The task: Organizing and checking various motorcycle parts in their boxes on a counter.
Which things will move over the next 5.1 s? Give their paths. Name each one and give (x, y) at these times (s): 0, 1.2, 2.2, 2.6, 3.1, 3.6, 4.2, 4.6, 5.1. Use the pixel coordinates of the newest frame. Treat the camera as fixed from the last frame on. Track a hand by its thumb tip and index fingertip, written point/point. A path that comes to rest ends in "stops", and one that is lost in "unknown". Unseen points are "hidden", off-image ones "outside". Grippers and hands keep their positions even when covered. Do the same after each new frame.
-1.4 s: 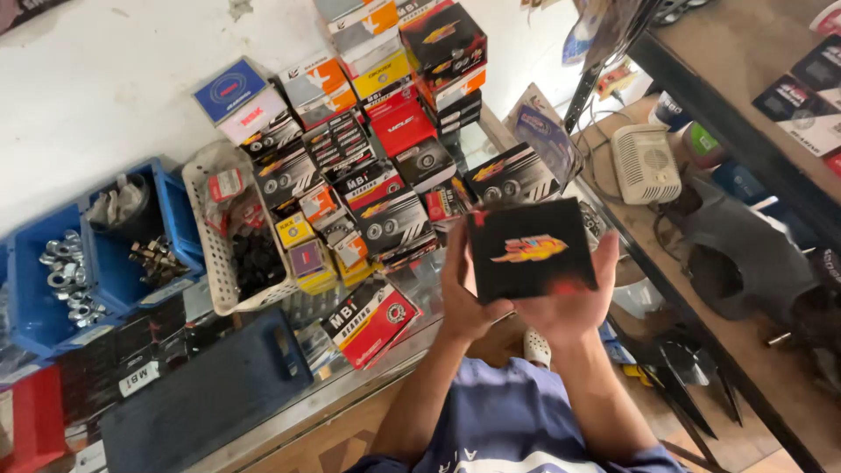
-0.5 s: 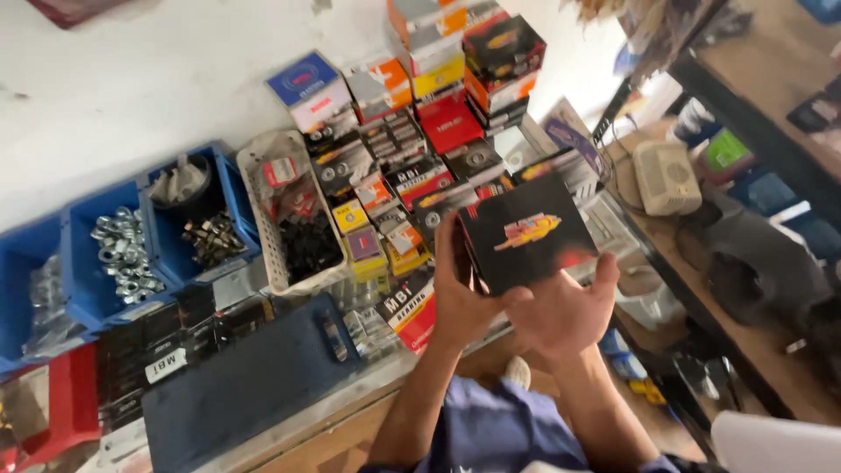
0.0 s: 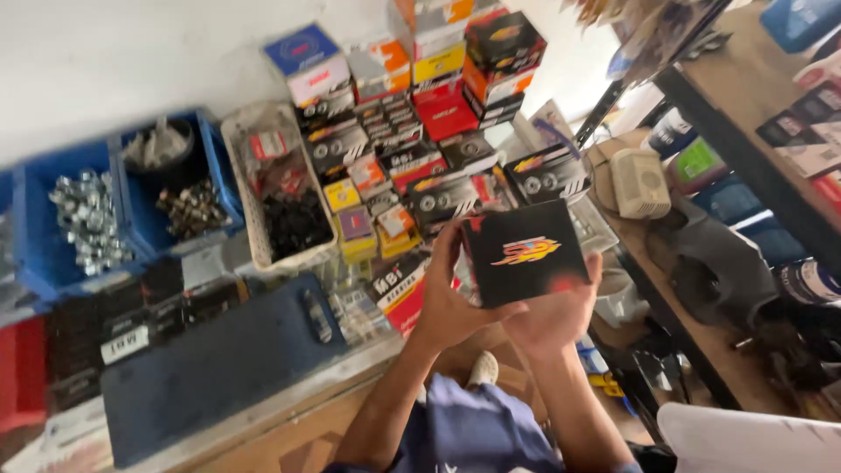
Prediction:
black box with flame logo: (526, 252) (444, 242) (457, 251) (498, 237) (581, 152) (570, 121) (565, 94) (551, 105) (535, 111)
grey wiping cloth: hidden (390, 207) (558, 250) (612, 223) (643, 174) hidden hidden hidden hidden
left hand: (521, 315)/(468, 222) (438, 304)/(371, 217) (454, 307)/(409, 218) (455, 263)/(489, 178) (529, 97)/(551, 85) (559, 119)/(543, 99) (549, 90)/(539, 91) (544, 111)/(518, 94) (522, 119)/(499, 104)
right hand: (570, 277)/(539, 237) (508, 235)/(438, 241) (598, 248)/(584, 259) (592, 277)/(568, 171) (608, 211)/(607, 101) (549, 166)/(629, 84) (551, 130)/(602, 60) (540, 137)/(580, 95) (524, 139)/(558, 110)

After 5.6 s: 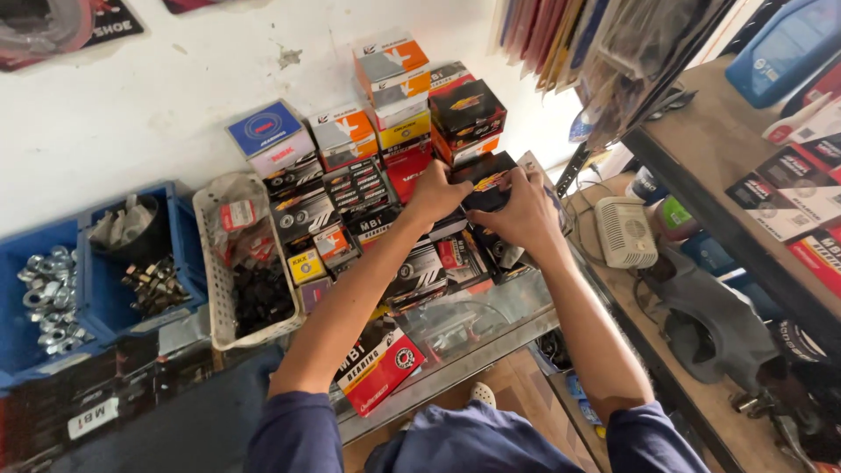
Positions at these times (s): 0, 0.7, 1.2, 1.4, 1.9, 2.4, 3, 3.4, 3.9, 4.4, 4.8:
large red and black MBI bearing box: (376, 365) (376, 365) (376, 365) (376, 365) (376, 365) (364, 370) (371, 371) (432, 362) (555, 227) (535, 226) (532, 229)
grey wiping cloth: hidden hidden hidden hidden (541, 214) (519, 311) (503, 347) (492, 372) (608, 255) (589, 247) (585, 252)
left hand: (473, 185)/(452, 175) (469, 181)/(447, 169) (442, 173)/(416, 154) (406, 223)/(386, 182) (378, 398)/(312, 335) (371, 414)/(317, 352) (370, 422)/(313, 358) (425, 415)/(373, 334) (546, 273)/(522, 198) (531, 270)/(507, 198) (526, 283)/(489, 194)
right hand: (471, 215)/(505, 191) (472, 216)/(510, 193) (471, 223)/(505, 201) (487, 207)/(512, 200) (524, 223)/(534, 210) (504, 308)/(499, 289) (403, 398)/(387, 345) (466, 383)/(460, 323) (567, 259)/(586, 207) (552, 252)/(570, 205) (554, 262)/(564, 206)

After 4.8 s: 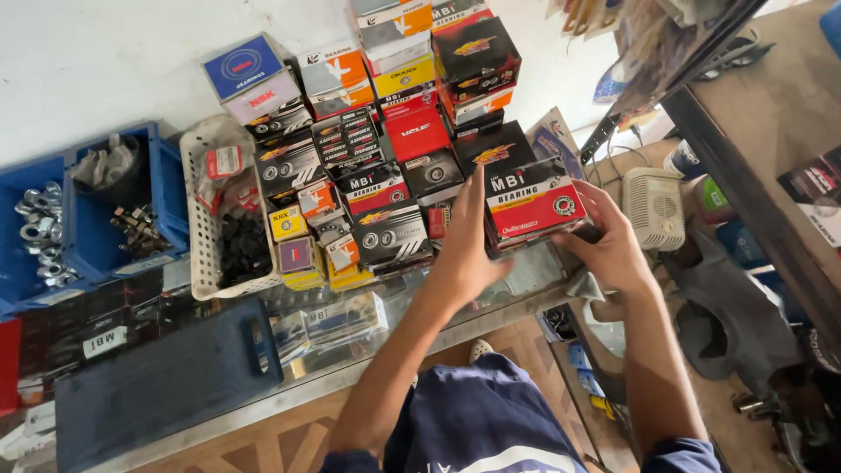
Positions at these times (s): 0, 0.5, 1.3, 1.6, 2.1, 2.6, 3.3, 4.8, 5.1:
small red and black MBI bearing box: (439, 219) (439, 219) (439, 219) (439, 219) (439, 219) (439, 219) (437, 240) (330, 328) (327, 330)
grey wiping cloth: (587, 233) (589, 210) hidden hidden (651, 200) hidden hidden hidden hidden
left hand: (515, 262)/(481, 161) (505, 253)/(471, 167) (512, 248)/(480, 175) (509, 245)/(476, 176) (391, 256)/(360, 218) (377, 274)/(357, 253) (343, 309)/(333, 286) (357, 341)/(329, 309) (382, 305)/(348, 260)
right hand: (551, 240)/(572, 178) (556, 238)/(556, 165) (567, 236)/(558, 170) (568, 236)/(560, 169) (620, 197)/(626, 150) (460, 227)/(438, 196) (445, 267)/(456, 242) (418, 299)/(454, 247) (426, 290)/(437, 245)

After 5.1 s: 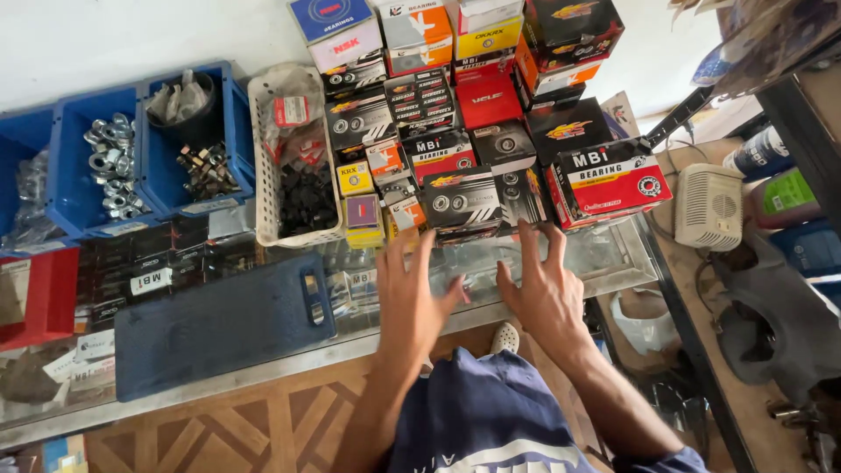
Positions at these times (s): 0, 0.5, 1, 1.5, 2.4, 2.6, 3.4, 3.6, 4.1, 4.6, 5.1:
black box with bearing picture and white stripes: (519, 197) (524, 195) (527, 224) (518, 244) (499, 284) (508, 282) (496, 287) (493, 274) (495, 273) (493, 289) (505, 295)
grey wiping cloth: hidden hidden hidden hidden (570, 302) (591, 260) (502, 255) (463, 284) (462, 285) (491, 256) (521, 259)
left hand: (460, 277)/(434, 226) (474, 234)/(487, 181) (472, 239)/(481, 183) (472, 238)/(482, 183) (486, 299)/(504, 262) (494, 300)/(516, 261) (450, 269)/(498, 263) (450, 274)/(490, 252) (452, 276)/(491, 252) (458, 273)/(491, 254) (465, 268)/(507, 255)
right hand: (503, 266)/(521, 221) (537, 237)/(523, 200) (539, 268)/(528, 233) (553, 273)/(526, 209) (541, 327)/(512, 241) (543, 254)/(569, 230) (510, 323)/(512, 271) (488, 353)/(481, 293) (487, 353)/(482, 296) (500, 332)/(504, 264) (523, 332)/(527, 265)

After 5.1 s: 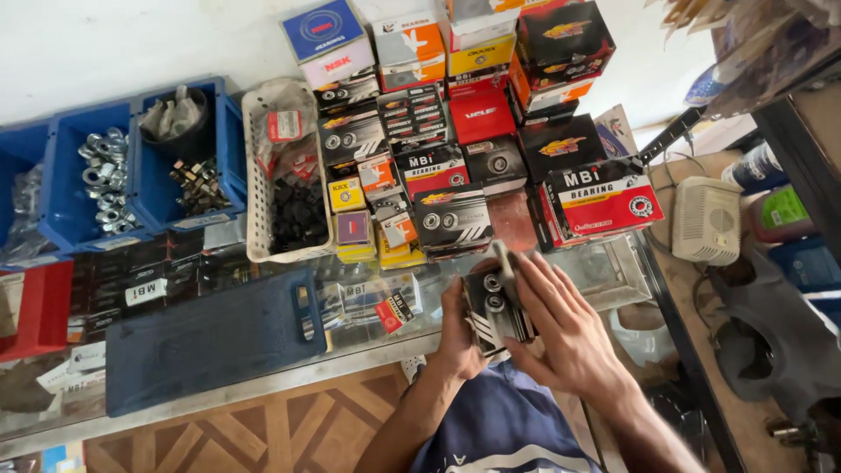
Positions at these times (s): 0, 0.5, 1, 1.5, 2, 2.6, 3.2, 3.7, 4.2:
black box with bearing picture and white stripes: (495, 305) (498, 292) (485, 301) (505, 323) (504, 332) (446, 293) (438, 302) (436, 298) (455, 285)
grey wiping cloth: (506, 272) (563, 274) (530, 261) (546, 263) (523, 275) (497, 288) (491, 309) (485, 297) hidden
left hand: (454, 278)/(496, 266) (470, 291)/(503, 258) (463, 299)/(488, 281) (483, 315)/(514, 307) (480, 323)/(499, 318) (424, 298)/(461, 269) (415, 314)/(444, 261) (422, 323)/(426, 287) (430, 360)/(456, 291)
right hand: (508, 345)/(512, 278) (572, 310)/(561, 278) (539, 345)/(528, 267) (573, 338)/(539, 265) (552, 354)/(499, 281) (496, 390)/(490, 308) (497, 407)/(476, 333) (489, 396)/(476, 317) (484, 332)/(503, 256)

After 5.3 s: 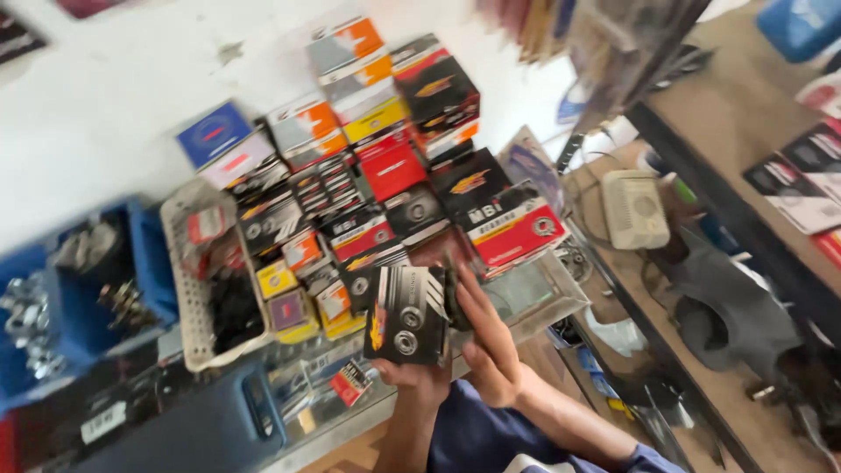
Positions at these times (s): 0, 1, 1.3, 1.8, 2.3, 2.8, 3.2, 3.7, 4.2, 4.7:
black box with bearing picture and white stripes: (409, 315) (427, 307) (431, 297) (413, 307) (441, 313) (427, 337) (391, 385) (443, 377) (460, 329) (454, 313)
grey wiping cloth: (455, 300) (500, 318) (477, 334) (472, 328) (479, 332) (486, 335) (492, 337) (499, 375) (499, 366) (485, 345)
left hand: (373, 368)/(392, 302) (442, 367)/(375, 296) (424, 346)/(376, 302) (419, 351)/(360, 308) (478, 344)/(385, 298) (467, 367)/(372, 325) (407, 433)/(354, 347) (427, 436)/(428, 328) (444, 367)/(424, 312) (441, 361)/(422, 316)
right hand: (466, 357)/(455, 298) (485, 339)/(492, 303) (477, 384)/(480, 346) (478, 345)/(477, 315) (496, 327)/(472, 329) (509, 328)/(471, 322) (495, 335)/(482, 315) (479, 441)/(480, 327) (449, 379)/(490, 320) (446, 351)/(480, 306)

